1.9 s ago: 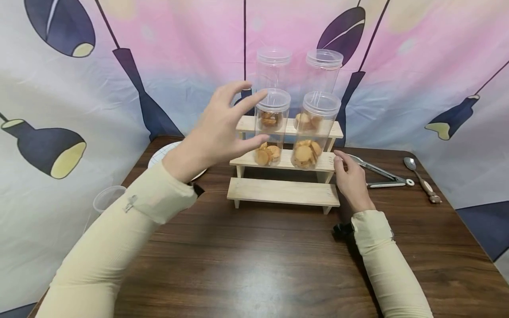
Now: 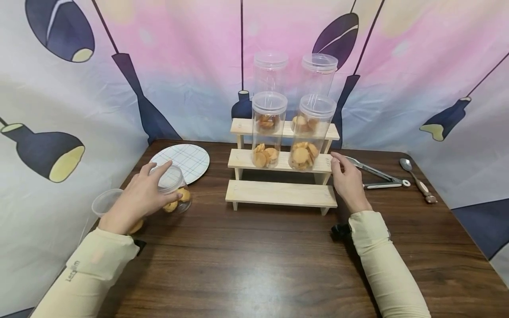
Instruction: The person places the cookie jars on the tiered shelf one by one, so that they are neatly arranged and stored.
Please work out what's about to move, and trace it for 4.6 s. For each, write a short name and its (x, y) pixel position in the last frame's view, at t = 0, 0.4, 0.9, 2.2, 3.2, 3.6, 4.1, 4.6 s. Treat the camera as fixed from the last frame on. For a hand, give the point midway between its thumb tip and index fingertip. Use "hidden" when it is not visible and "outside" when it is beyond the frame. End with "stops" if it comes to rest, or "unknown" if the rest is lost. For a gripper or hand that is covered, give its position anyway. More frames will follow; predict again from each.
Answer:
short clear jar of round cookies: (172, 188) (172, 189) (172, 189) (191, 177) (254, 177) (265, 180) stops
left hand: (168, 178) (169, 178) (167, 178) (188, 166) (257, 173) (267, 175) stops

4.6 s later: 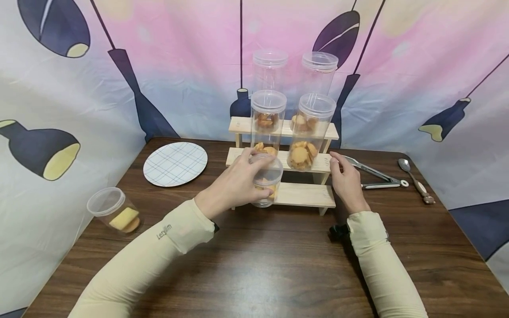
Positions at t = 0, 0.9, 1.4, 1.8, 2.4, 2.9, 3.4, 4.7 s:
short clear jar with yellow rectangular biscuits: (115, 210) (115, 210) (115, 210) (115, 210) (115, 210) (115, 210) (116, 211) (128, 210)
left hand: (267, 174) (267, 172) (262, 174) (211, 177) (120, 179) (112, 193) (112, 199) (124, 197)

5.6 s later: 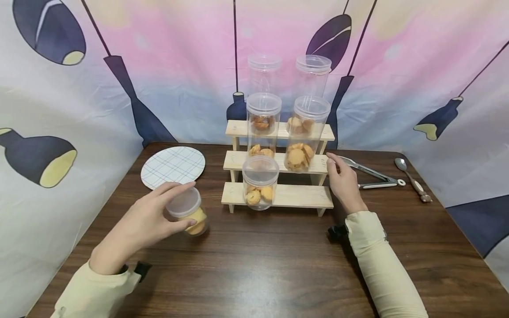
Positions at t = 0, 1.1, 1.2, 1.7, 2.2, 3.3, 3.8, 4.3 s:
short clear jar with yellow rectangular biscuits: (188, 211) (268, 213) (275, 211) (298, 194) (305, 188) (301, 185) stops
left hand: (188, 205) (272, 209) (280, 207) (304, 190) (309, 183) (305, 178) stops

